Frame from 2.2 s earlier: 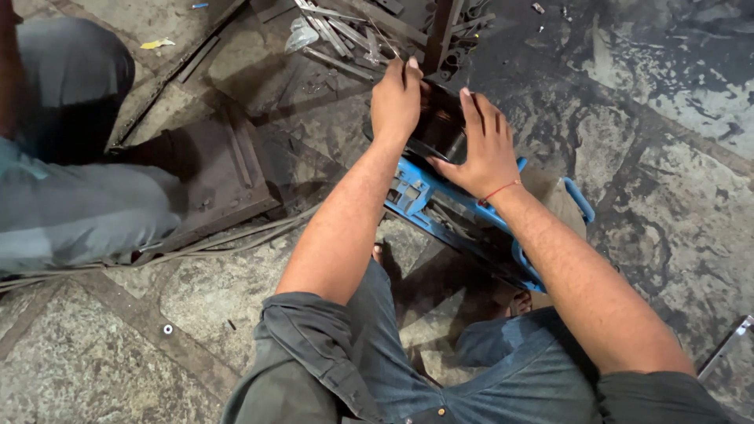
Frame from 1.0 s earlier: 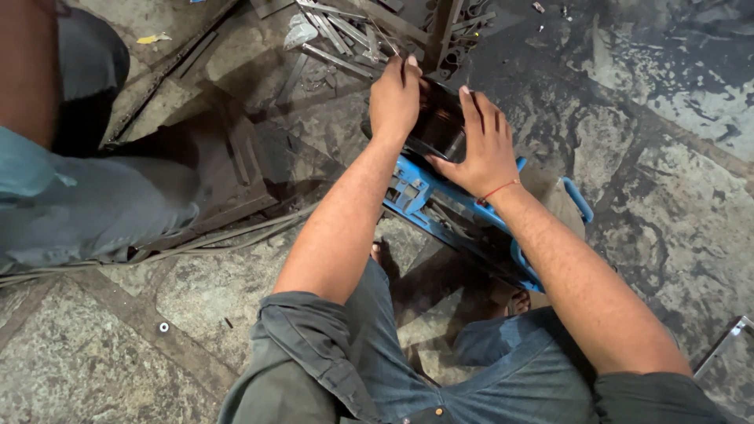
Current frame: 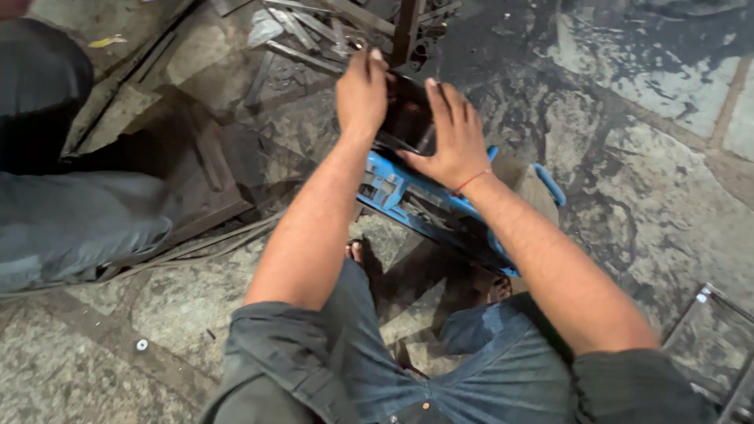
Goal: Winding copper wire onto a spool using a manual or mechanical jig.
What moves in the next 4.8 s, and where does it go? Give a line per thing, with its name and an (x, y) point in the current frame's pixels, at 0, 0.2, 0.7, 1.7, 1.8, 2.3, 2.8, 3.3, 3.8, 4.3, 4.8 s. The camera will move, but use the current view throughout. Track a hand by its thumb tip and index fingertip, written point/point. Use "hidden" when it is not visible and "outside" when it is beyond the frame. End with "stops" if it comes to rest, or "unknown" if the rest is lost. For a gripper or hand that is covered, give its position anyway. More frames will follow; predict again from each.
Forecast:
black spool wound with copper wire: (402, 114) (406, 114) (425, 119) (424, 118) (425, 116) (425, 119) (431, 128) (436, 124) stops
thin copper wire strand: (362, 47) (364, 46) (382, 49) (384, 54) (384, 54) (385, 61) (413, 92) (422, 87) (411, 70) stops
left hand: (378, 54)/(378, 58) (379, 53)/(378, 59) (393, 59)/(392, 69) (399, 57)/(392, 67) (399, 56)/(393, 69) (399, 54)/(395, 77) (425, 108)/(415, 109) (423, 119)/(406, 111) (424, 103)/(410, 106) (440, 101)/(428, 103) (434, 93)/(420, 95)
right hand: (402, 154)/(433, 80) (405, 154)/(438, 78) (421, 160)/(459, 82) (421, 160)/(457, 84) (422, 159)/(458, 83) (422, 159)/(463, 85) (429, 164)/(471, 82) (432, 164)/(468, 83) stops

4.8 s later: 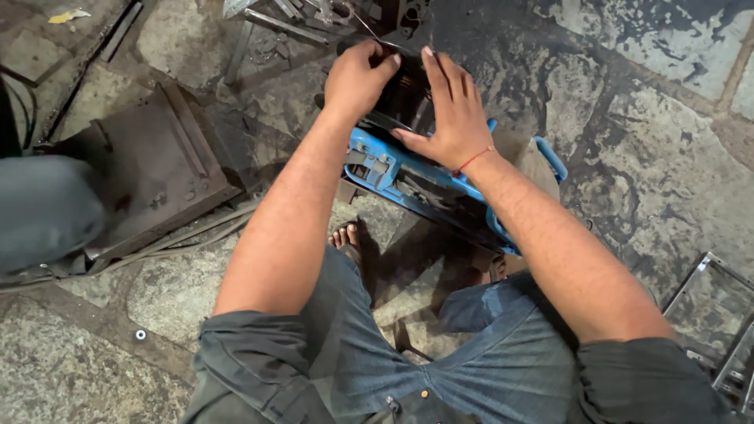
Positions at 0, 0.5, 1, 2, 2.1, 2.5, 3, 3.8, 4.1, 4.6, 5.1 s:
thin copper wire strand: (375, 35) (358, 13) (358, 8) (357, 6) (357, 6) (358, 14) (355, 15) (355, 13) (358, 13) (370, 7) (360, 9)
left hand: (398, 57)/(384, 60) (375, 21)/(366, 25) (355, 8)/outside (368, 17)/(363, 7) (369, 16)/(364, 6) (366, 16)/(366, 18) (366, 17)/(365, 21) (368, 16)/(367, 18) (369, 15)/(367, 18) (376, 11)/(381, 11) outside
right hand: (398, 133)/(429, 50) (401, 136)/(429, 52) (400, 135)/(427, 54) (402, 136)/(430, 54) (401, 137)/(430, 53) (401, 134)/(429, 53) (402, 135)/(430, 54) (402, 135)/(432, 54) (404, 134)/(433, 54) (406, 137)/(435, 56) (421, 144)/(455, 62)

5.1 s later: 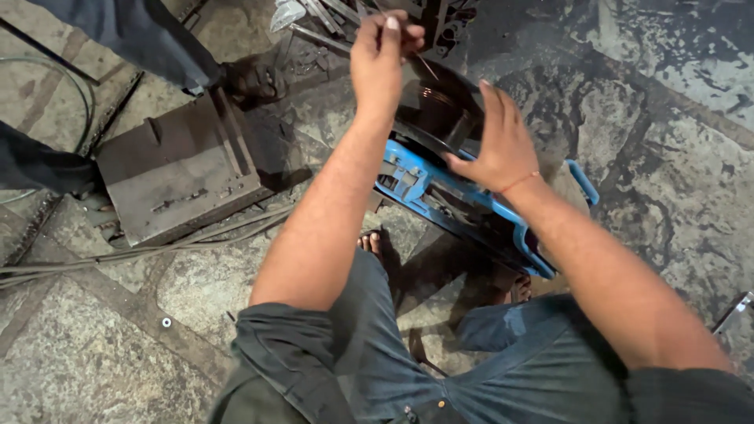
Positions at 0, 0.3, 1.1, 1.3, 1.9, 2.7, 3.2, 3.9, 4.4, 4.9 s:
thin copper wire strand: (398, 31) (395, 31) (395, 30) (394, 29) (396, 24) (391, 27) (386, 17) stops
right hand: (447, 159)/(486, 83) (467, 180)/(509, 111) (453, 165)/(497, 88) (471, 177)/(517, 110) (430, 147)/(463, 65) (408, 135)/(447, 36) (458, 160)/(497, 87) (401, 134)/(431, 47) (452, 158)/(498, 87) (405, 135)/(447, 33)

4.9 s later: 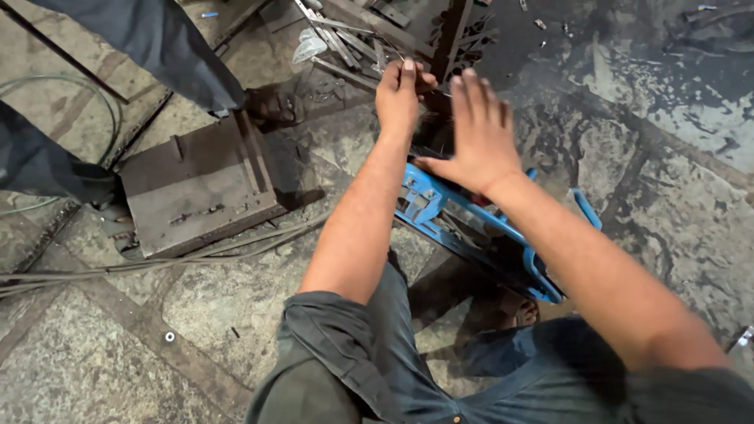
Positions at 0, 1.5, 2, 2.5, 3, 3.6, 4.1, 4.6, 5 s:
right hand: (420, 159)/(463, 72) (450, 170)/(488, 101) (455, 187)/(511, 109) (442, 173)/(480, 104) (462, 183)/(511, 112) (476, 188)/(519, 129) (438, 173)/(486, 95) (442, 167)/(480, 102) (458, 173)/(497, 114)

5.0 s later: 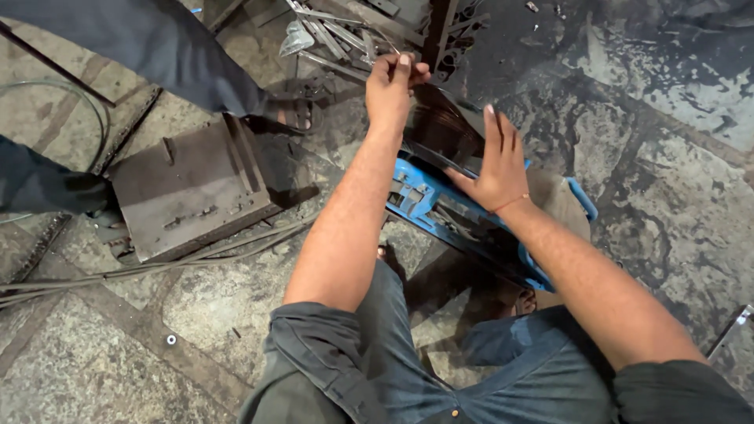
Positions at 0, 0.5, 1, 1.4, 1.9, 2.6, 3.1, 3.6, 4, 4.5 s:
thin copper wire strand: (402, 58) (398, 58) (400, 60) (398, 61) (398, 61) (390, 59) (391, 57) (383, 60) (380, 57) (377, 56)
left hand: (403, 58)/(410, 60) (402, 56)/(409, 59) (403, 60)/(409, 63) (403, 59)/(407, 59) (397, 57)/(401, 59) (390, 52)/(402, 65) (388, 57)/(397, 66) (383, 53)/(398, 69) (377, 52)/(395, 69) (371, 50)/(388, 66)
right hand: (450, 171)/(489, 109) (447, 173)/(488, 111) (418, 160)/(449, 79) (465, 189)/(505, 125) (417, 156)/(453, 66) (471, 192)/(508, 127) (410, 157)/(432, 81) (470, 193)/(506, 128) (400, 154)/(426, 53) (480, 192)/(518, 124)

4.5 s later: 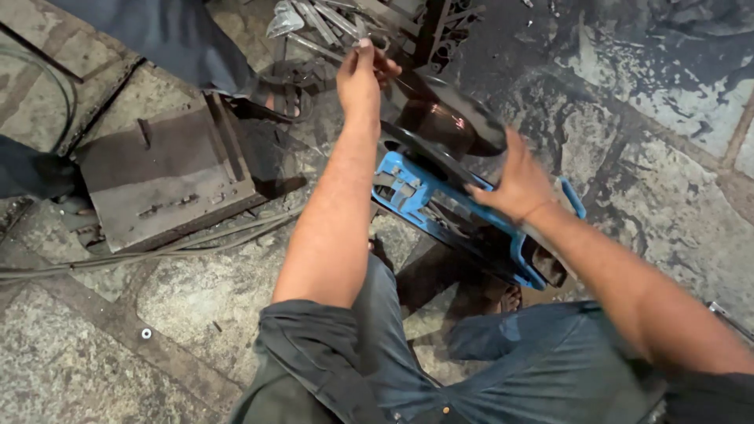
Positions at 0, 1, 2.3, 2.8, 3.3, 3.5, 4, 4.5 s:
black spool wound with copper wire: (434, 122) (427, 133) (427, 128) (424, 127) (425, 132) (424, 132) (426, 127) (443, 138)
thin copper wire strand: (369, 47) (373, 64) (380, 64) (385, 60) (386, 55) (385, 58) (376, 60) (374, 68)
left hand: (363, 41)/(379, 58) (367, 56)/(381, 73) (380, 54)/(392, 71) (380, 55)/(393, 69) (387, 52)/(401, 66) (387, 54)/(402, 67) (376, 52)/(387, 52) (366, 56)/(373, 56)
right hand: (470, 189)/(508, 122) (445, 184)/(484, 112) (461, 188)/(499, 123) (402, 147)/(426, 69) (425, 163)/(456, 86) (424, 163)/(457, 88) (418, 168)/(466, 86) (493, 126)/(501, 107)

